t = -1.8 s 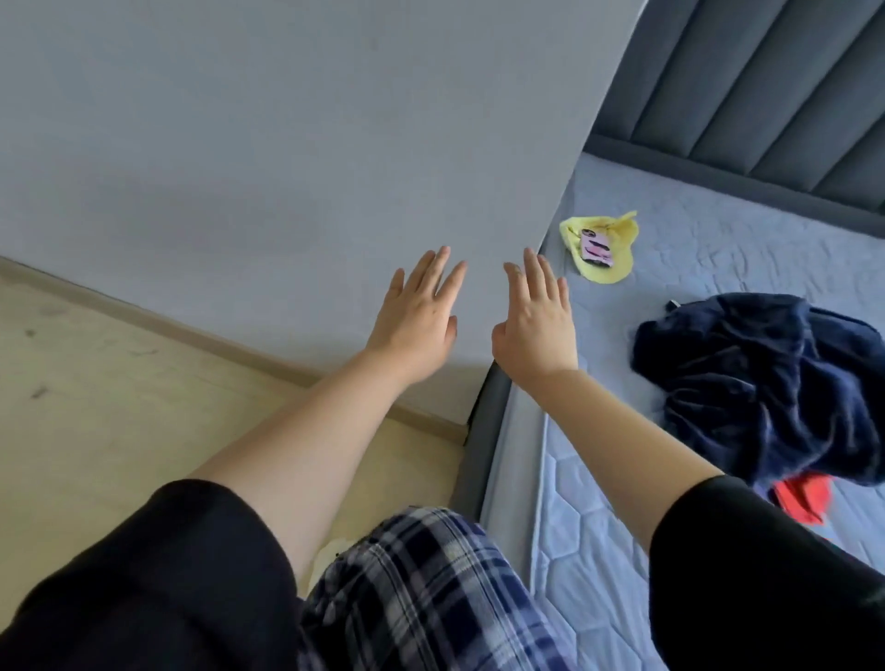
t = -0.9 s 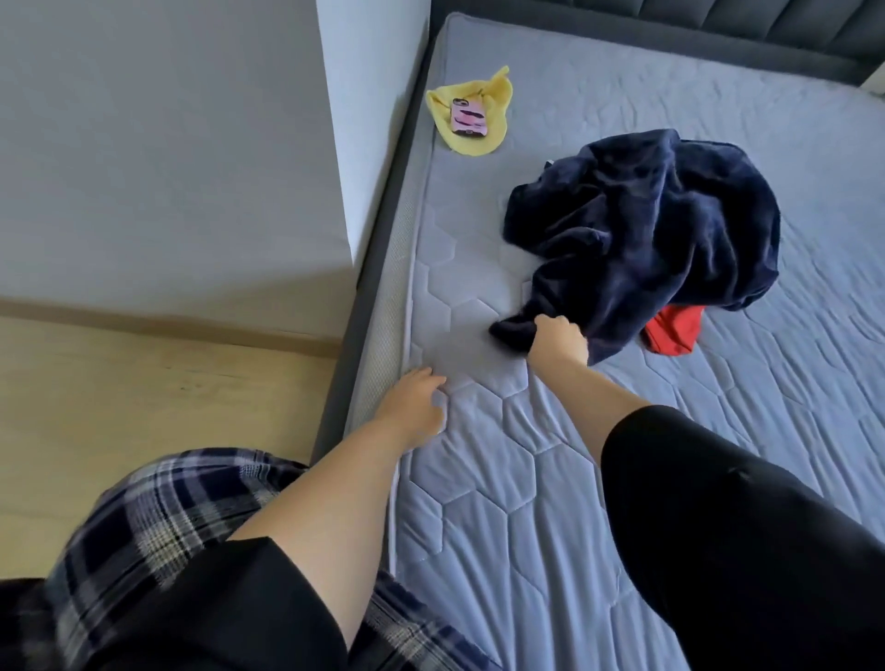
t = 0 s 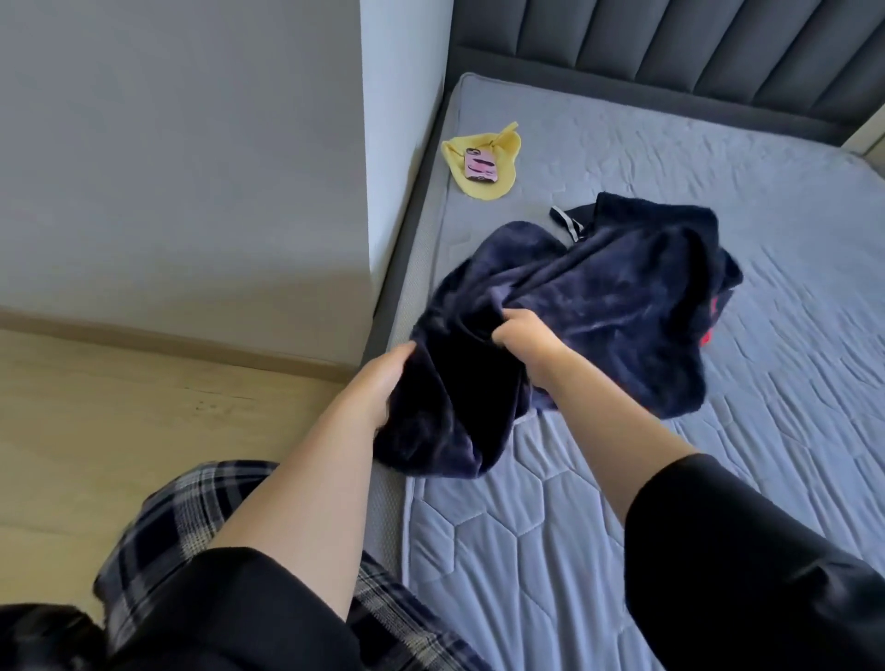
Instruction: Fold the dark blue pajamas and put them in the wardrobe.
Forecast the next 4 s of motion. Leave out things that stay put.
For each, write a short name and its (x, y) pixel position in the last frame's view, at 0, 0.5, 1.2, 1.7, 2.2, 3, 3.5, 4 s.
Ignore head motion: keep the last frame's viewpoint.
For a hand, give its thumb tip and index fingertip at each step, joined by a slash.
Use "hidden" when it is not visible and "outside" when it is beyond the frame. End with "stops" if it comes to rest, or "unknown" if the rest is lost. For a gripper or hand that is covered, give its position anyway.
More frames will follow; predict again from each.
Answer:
dark blue fleece pajama top: (553, 321) (496, 365) (442, 348) (436, 347) (431, 349) (396, 344) (401, 349) (358, 343)
left hand: (420, 342)/(427, 356) (391, 333)/(383, 334) (353, 292)/(353, 279) (399, 359)/(398, 326) (332, 305)/(298, 295) (341, 308)/(351, 307) (348, 266)/(348, 245) (300, 211)/(313, 207)
right hand: (499, 348)/(480, 340) (496, 391)/(539, 374) (472, 342)/(510, 338) (440, 387)/(447, 381) (480, 303)/(476, 316) (432, 304)/(416, 296) (416, 237)/(424, 259) (364, 187)/(352, 178)

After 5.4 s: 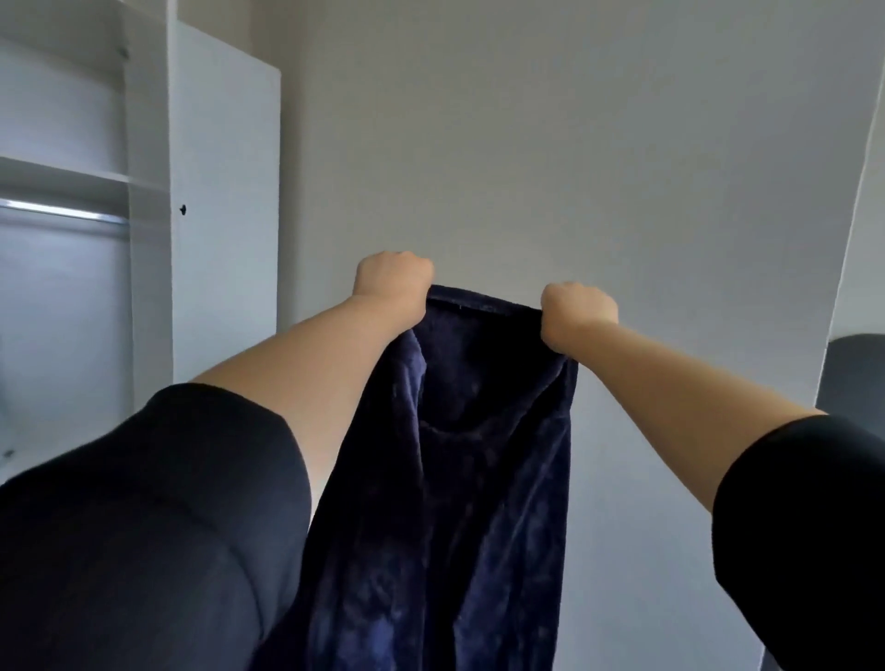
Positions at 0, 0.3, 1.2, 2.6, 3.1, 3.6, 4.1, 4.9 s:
dark blue fleece pajama top: (449, 505) (486, 541) outside outside outside outside outside outside
left hand: (398, 289)/(415, 293) (356, 320)/(365, 324) (469, 456)/(443, 452) outside outside outside outside outside
right hand: (569, 319)/(560, 320) (584, 331)/(575, 330) (640, 499)/(632, 494) outside outside outside outside outside

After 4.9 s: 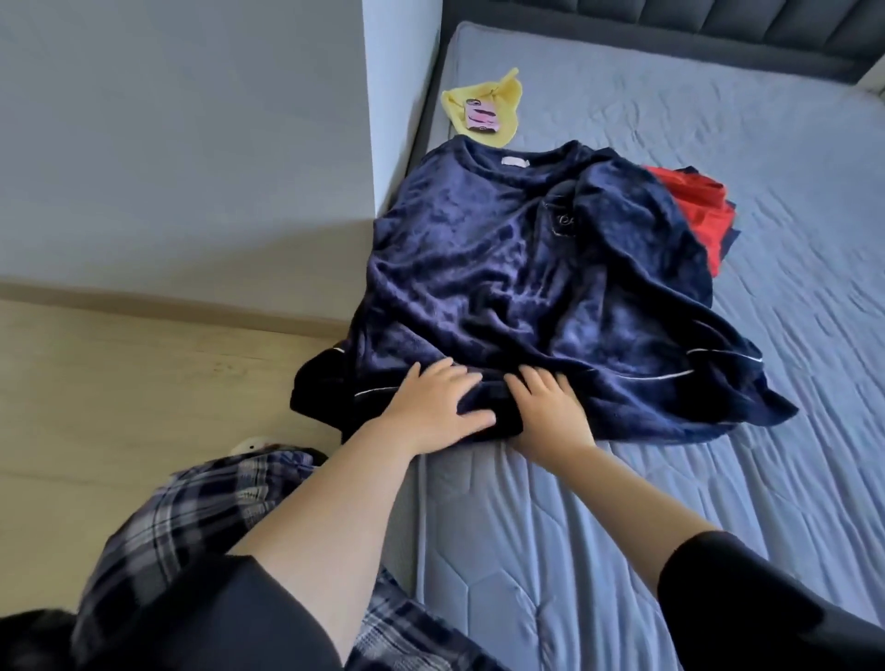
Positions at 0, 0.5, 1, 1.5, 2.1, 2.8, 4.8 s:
dark blue fleece pajama top: (526, 297) (538, 314) (536, 318) (543, 324) (530, 327) (504, 324) (501, 318)
left hand: (487, 413)/(475, 364) (484, 444)/(463, 431) (575, 493)/(600, 428) (578, 452)/(580, 408) (424, 330)/(452, 342) (426, 362)/(429, 375) (86, 291)/(90, 301)
right hand: (516, 430)/(513, 381) (514, 434)/(524, 436) (688, 415)/(719, 439) (775, 420)/(763, 431) (536, 380)/(531, 400) (524, 345)/(498, 366) (432, 344)/(456, 317)

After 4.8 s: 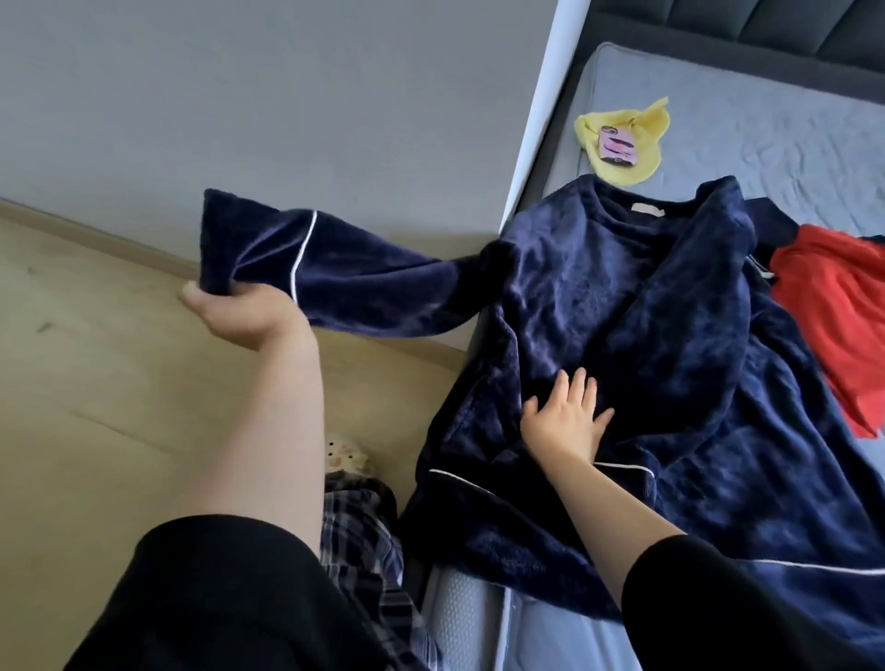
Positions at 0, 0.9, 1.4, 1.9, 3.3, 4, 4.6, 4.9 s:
dark blue fleece pajama top: (636, 394) (635, 395) (636, 399) (625, 391) (649, 414) (655, 411) (649, 400) (626, 395)
left hand: (215, 291)/(215, 297) (543, 388)/(548, 416) (527, 363)/(536, 374) (600, 370)/(604, 375) (484, 284)/(505, 297) (474, 367)/(458, 359) (503, 379)/(500, 348) (586, 438)/(559, 416)
right hand: (536, 398)/(566, 370) (622, 396)/(621, 409) (693, 415)/(675, 433) (741, 444)/(749, 436) (614, 381)/(648, 358) (595, 400)/(610, 365) (616, 426)/(640, 384) (624, 457)/(636, 412)

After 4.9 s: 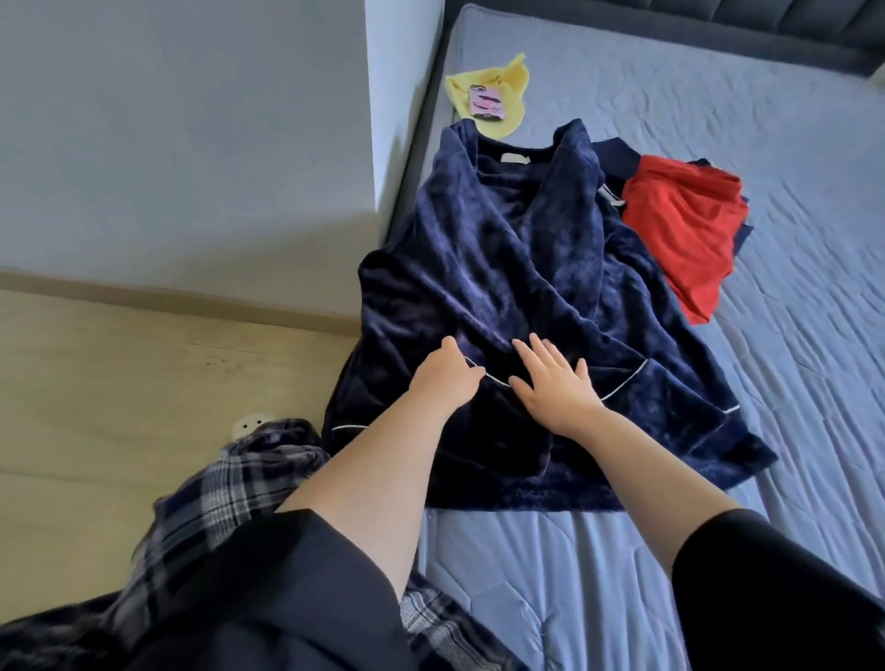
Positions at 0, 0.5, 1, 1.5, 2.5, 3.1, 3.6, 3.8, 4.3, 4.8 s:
dark blue fleece pajama top: (526, 325) (526, 325) (526, 325) (526, 325) (500, 284) (530, 354) (525, 359) (529, 341) (515, 350) (531, 299)
left hand: (477, 365)/(454, 353) (487, 352)/(491, 306) (486, 286)/(485, 255) (466, 209)/(454, 206) (453, 153)/(460, 141) (416, 265)/(429, 266) (492, 287)/(484, 273) (495, 236)/(484, 233) (458, 257)/(467, 232) (439, 152)/(457, 137)
right hand: (511, 375)/(518, 336) (543, 356)/(552, 326) (541, 282)/(545, 281) (538, 211)/(547, 207) (579, 201)/(585, 196) (646, 306)/(637, 289) (582, 270)/(582, 289) (569, 236)/(562, 227) (553, 267)/(543, 235) (627, 166)/(622, 150)

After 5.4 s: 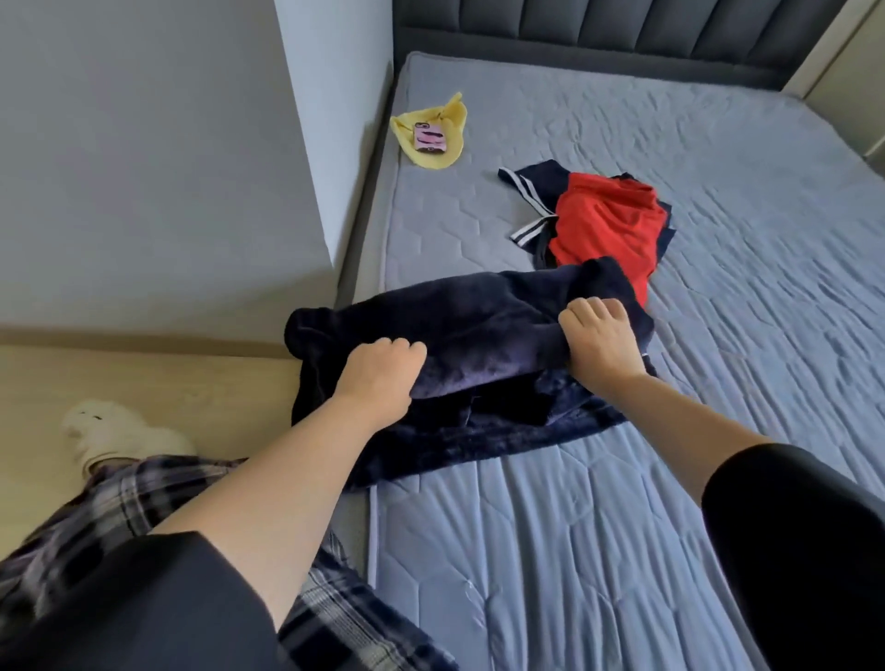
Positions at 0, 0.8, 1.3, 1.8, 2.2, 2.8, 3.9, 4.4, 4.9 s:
dark blue fleece pajama top: (470, 367) (475, 376) (475, 376) (475, 376) (480, 375) (393, 336) (500, 336) (458, 331) (409, 305)
left hand: (399, 382)/(408, 367) (450, 394)/(435, 346) (423, 345)/(410, 311) (353, 353)/(309, 346) (361, 359)/(339, 375) (261, 285)/(239, 278) (491, 291)/(498, 292) unknown
right hand: (585, 355)/(576, 331) (485, 339)/(483, 312) (515, 301)/(526, 273) (460, 354)/(466, 322) (462, 351)/(469, 318) (421, 257)/(418, 262) (538, 258)/(510, 277) (430, 322)/(443, 314) (435, 307)/(435, 298)

